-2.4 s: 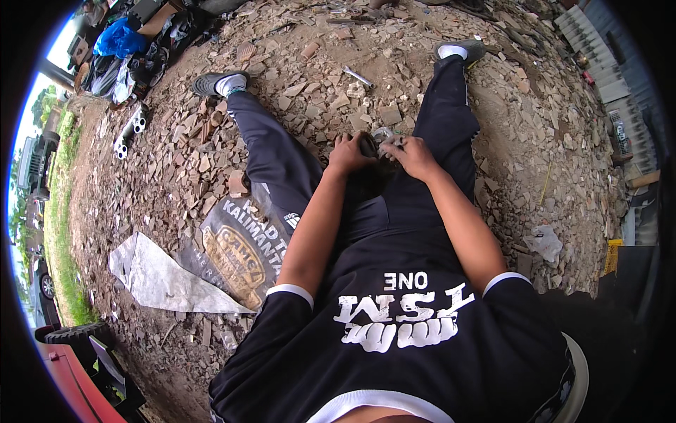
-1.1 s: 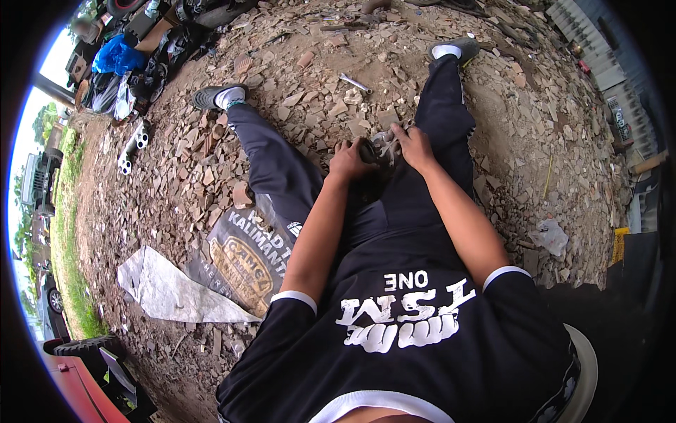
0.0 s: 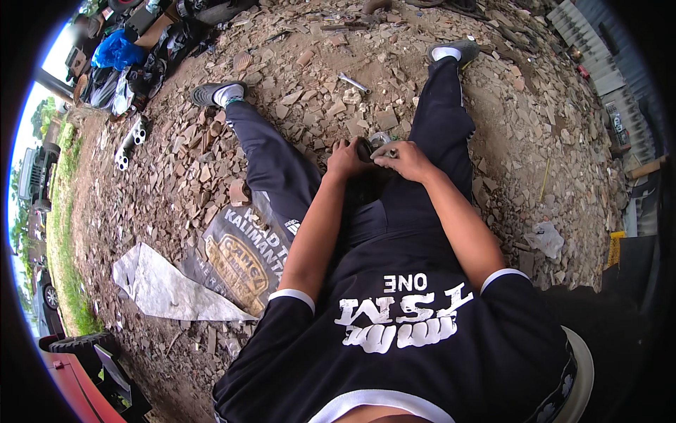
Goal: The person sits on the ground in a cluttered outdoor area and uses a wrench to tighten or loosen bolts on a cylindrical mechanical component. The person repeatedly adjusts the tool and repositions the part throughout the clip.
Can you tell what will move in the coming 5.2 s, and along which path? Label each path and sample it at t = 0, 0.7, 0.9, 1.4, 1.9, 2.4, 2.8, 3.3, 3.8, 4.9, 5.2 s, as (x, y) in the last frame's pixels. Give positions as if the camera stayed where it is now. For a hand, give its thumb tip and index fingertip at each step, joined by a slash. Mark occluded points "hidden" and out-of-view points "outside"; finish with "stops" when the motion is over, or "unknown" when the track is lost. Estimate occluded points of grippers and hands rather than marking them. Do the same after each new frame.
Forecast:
silver combination wrench: (387, 154) (376, 137) (375, 140) (393, 138) (377, 131) (366, 132) (367, 127) (390, 146) (386, 133) (387, 135) (375, 135)
right hand: (377, 154)/(379, 152) (366, 120)/(375, 130) (367, 132)/(372, 142) (393, 124)/(393, 137) (369, 116)/(376, 122) (354, 126)/(369, 130) (356, 127)/(372, 132) (381, 144)/(387, 146) (382, 117)/(387, 123) (385, 119)/(388, 129) (364, 121)/(375, 128)

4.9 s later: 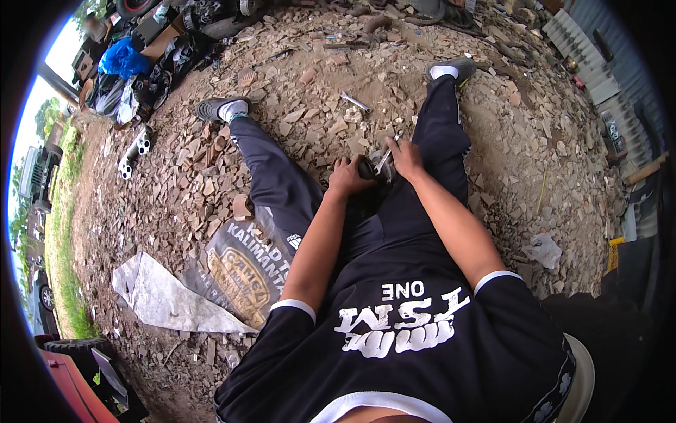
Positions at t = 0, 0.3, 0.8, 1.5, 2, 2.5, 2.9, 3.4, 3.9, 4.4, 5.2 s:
dark metal turbocharger-like component: (373, 170) (374, 170) (374, 170) (372, 172) (375, 171) (370, 173) (357, 168) (364, 161) (366, 168) stops
silver combination wrench: (388, 153) (376, 154) (392, 156) (377, 160) (399, 162) (374, 167) (369, 166) (373, 153) stops
left hand: (373, 185)/(359, 155) (376, 184)/(360, 155) (374, 185)/(360, 156) (374, 186)/(358, 156) (374, 186)/(360, 155) (375, 184)/(361, 157) (363, 171)/(343, 149) (360, 152)/(346, 141) (361, 154)/(351, 144) (364, 155)/(354, 145) (366, 157)/(356, 146)
right hand: (386, 138)/(388, 148) (366, 140)/(376, 147) (386, 147)/(390, 156) (373, 149)/(383, 156) (394, 136)/(397, 151) (383, 179)/(377, 168) (373, 176)/(371, 159) (370, 157)/(373, 148) (372, 161)/(375, 153) stops

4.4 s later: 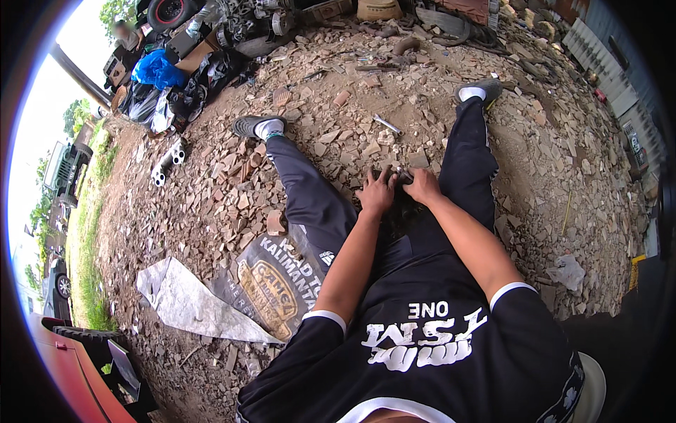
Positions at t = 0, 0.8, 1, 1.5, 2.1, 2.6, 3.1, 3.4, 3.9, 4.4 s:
silver combination wrench: (407, 177) (408, 178) (407, 177) (406, 177) (406, 176) (406, 179) (415, 177) (426, 172) stops
left hand: (396, 177)/(387, 166) (398, 179)/(388, 168) (398, 179)/(389, 168) (398, 179)/(389, 168) (398, 179)/(389, 167) (398, 179)/(388, 168) (398, 181)/(387, 168) (398, 188)/(383, 171) (402, 197)/(380, 177) (400, 213)/(397, 181)
right hand: (404, 185)/(409, 176) (406, 187)/(411, 177) (405, 189)/(410, 179) (406, 187)/(410, 177) (407, 188)/(411, 177) (407, 190)/(412, 180) (409, 190)/(417, 175) (410, 177)/(415, 172) (415, 173)/(420, 173) (414, 172)/(419, 173)

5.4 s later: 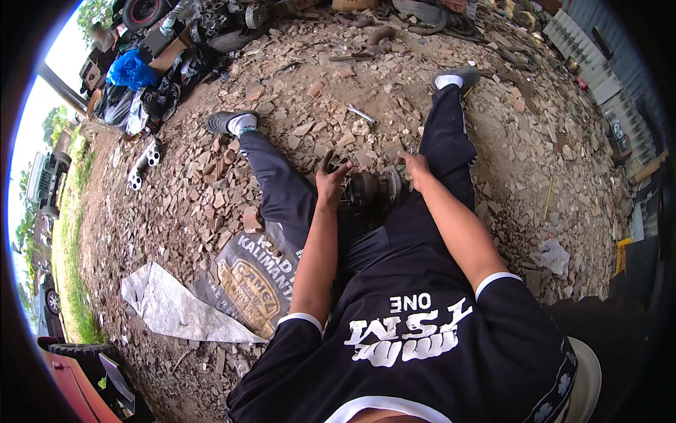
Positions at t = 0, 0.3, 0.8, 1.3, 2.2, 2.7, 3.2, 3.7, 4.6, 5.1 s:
dark metal turbocharger-like component: (374, 189) (371, 190) (372, 190) (369, 188) (379, 186) (376, 204) (368, 207) (371, 213) (367, 204) (371, 202)
silver combination wrench: (406, 169) (406, 179) (400, 174) (391, 175) (409, 159) (409, 155) (403, 165) (409, 161) (395, 180) (398, 168)
left hand: (352, 165)/(338, 151) (358, 167)/(350, 152) (369, 176)/(359, 153) (359, 163)/(362, 167) (381, 186)/(362, 165) (373, 218)/(360, 189) (365, 200)/(345, 187) (378, 199)/(359, 197) (357, 178)/(344, 180) (359, 201)/(361, 186)
right hand: (396, 154)/(400, 163) (396, 155)/(398, 158) (390, 157)/(386, 163) (376, 165)/(378, 168) (398, 150)/(400, 160) (395, 153)/(401, 166) (386, 161)/(398, 170) (396, 157)/(401, 166) (381, 185)/(391, 183) (383, 170)/(399, 175)

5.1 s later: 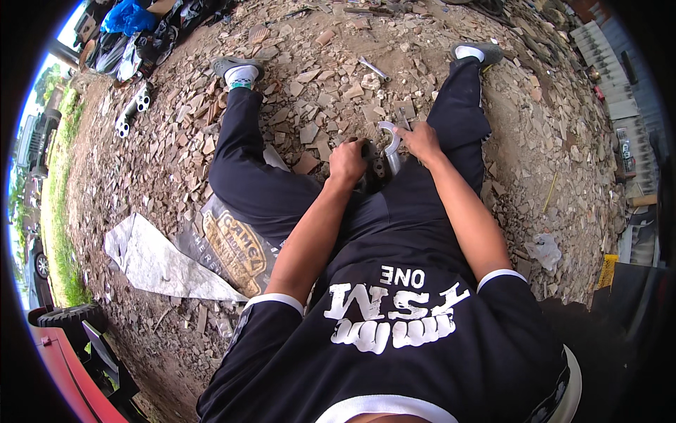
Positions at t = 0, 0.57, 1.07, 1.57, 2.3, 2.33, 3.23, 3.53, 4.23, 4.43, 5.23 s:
silver combination wrench: (409, 129) (382, 144) (373, 147) (370, 149) (375, 149) (375, 150) (403, 142) (404, 140) (382, 141) (372, 145) (369, 149)
left hand: (362, 158)/(365, 142) (360, 143)/(354, 139) (358, 143)/(359, 137) (357, 144)/(362, 135) (363, 148)/(359, 137) (363, 149)/(359, 137) (367, 156)/(363, 141) (365, 147)/(361, 136) (361, 134)/(352, 128) stops
right hand: (393, 129)/(408, 137) (378, 146)/(387, 145) (377, 149)/(381, 146) (375, 155)/(380, 151) (373, 158)/(380, 151) (372, 159)/(380, 151) (395, 141)/(388, 142) (391, 133)/(390, 138) (379, 147)/(378, 138) (378, 149)/(376, 142) (383, 146)/(373, 140)

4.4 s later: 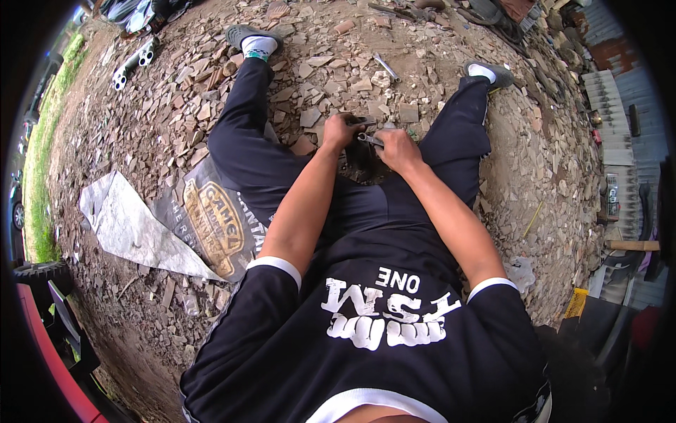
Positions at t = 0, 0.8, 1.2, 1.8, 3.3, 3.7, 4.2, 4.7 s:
dark metal turbocharger-like component: (362, 148) (362, 150) (362, 150) (363, 151) (353, 150) (357, 150) (368, 153) (372, 159)
silver combination wrench: (373, 141) (369, 144) (368, 142) (370, 141) (365, 143) (368, 141) (401, 126) (397, 132)
left hand: (363, 127)/(354, 120) (366, 129)/(353, 119) (367, 129)/(353, 118) (365, 129)/(355, 120) (357, 130)/(343, 121) (356, 131)/(347, 122) (361, 142)/(351, 127) (366, 149)/(360, 134)
right hand: (378, 146)/(377, 138) (383, 144)/(375, 136) (379, 143)/(374, 137) (379, 146)/(375, 136) (378, 151)/(370, 142) (376, 152)/(375, 143) (386, 140)/(396, 134) (385, 145)/(393, 139)

